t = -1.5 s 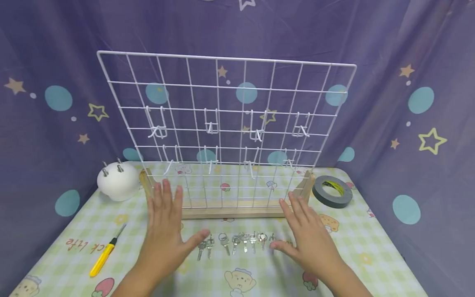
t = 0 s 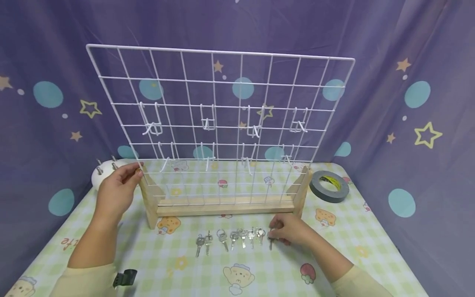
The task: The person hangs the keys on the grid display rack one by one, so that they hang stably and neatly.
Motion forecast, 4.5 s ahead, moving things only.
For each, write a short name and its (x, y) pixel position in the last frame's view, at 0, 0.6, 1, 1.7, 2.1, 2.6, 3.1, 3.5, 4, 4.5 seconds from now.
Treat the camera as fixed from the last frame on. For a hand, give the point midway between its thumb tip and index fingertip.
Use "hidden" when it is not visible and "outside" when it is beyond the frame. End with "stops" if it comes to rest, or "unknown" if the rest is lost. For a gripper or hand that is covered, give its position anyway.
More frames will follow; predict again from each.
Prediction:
silver key with ring: (271, 240) (271, 239) (269, 238) (277, 215) (286, 200) (293, 181) (291, 175) (288, 172) (287, 170) (285, 166)
right hand: (263, 231) (267, 232) (267, 231) (275, 211) (283, 195) (291, 176) (289, 169) (286, 168) (284, 164) (284, 163)

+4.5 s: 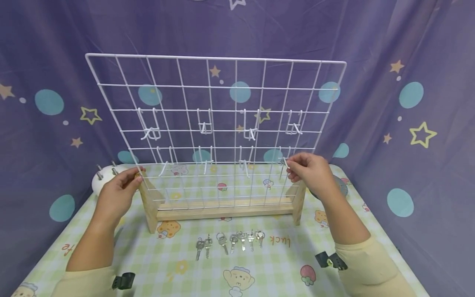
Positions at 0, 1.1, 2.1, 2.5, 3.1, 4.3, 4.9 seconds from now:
silver key with ring: (260, 238) (260, 238) (260, 238) (260, 237) (259, 237) (255, 210) (252, 196)
right hand: (281, 165) (260, 218) (256, 235) (256, 233) (255, 228) (253, 203) (252, 188)

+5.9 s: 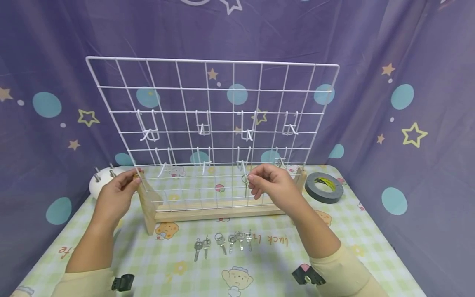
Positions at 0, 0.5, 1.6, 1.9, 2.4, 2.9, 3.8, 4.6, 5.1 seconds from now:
silver key with ring: (246, 186) (242, 180) (241, 171) stops
right hand: (243, 179) (241, 173) (244, 168) (246, 183) (244, 217) (243, 231) (242, 232) (244, 231) (242, 240)

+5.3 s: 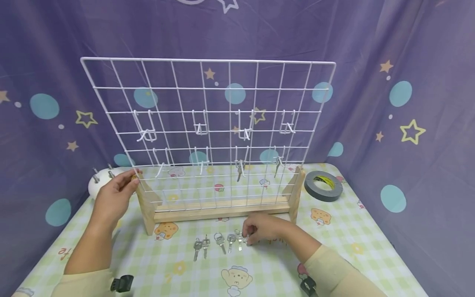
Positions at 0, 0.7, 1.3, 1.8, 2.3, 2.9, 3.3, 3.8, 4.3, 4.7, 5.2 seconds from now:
silver key with ring: (246, 240) (240, 238) (221, 215) (205, 197) (204, 184) (204, 176) (201, 171) stops
right hand: (240, 240) (235, 227) (216, 207) (200, 189) (197, 175) (199, 171) (198, 167) (200, 166) (216, 186) (229, 203) (232, 224)

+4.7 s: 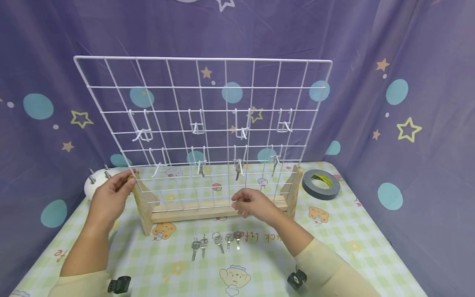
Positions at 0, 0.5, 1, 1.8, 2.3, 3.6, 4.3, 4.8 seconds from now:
silver key with ring: (237, 240) (237, 240) (237, 241) (237, 236) (228, 222) (178, 215) (160, 198) (155, 192)
right hand: (227, 203) (230, 223) (230, 232) (230, 227) (224, 214) (172, 204) (152, 187) (149, 180)

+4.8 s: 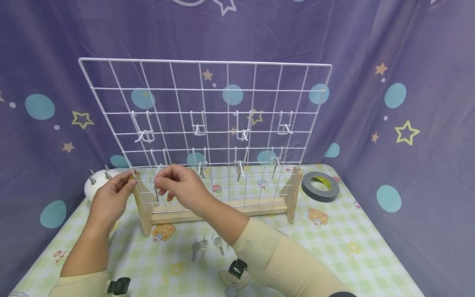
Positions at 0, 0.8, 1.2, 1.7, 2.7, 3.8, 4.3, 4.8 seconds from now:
silver key with ring: (157, 193) (160, 185) (162, 180) (161, 179) stops
right hand: (150, 180) (154, 176) (157, 171) (157, 172) (209, 206) (223, 241) stops

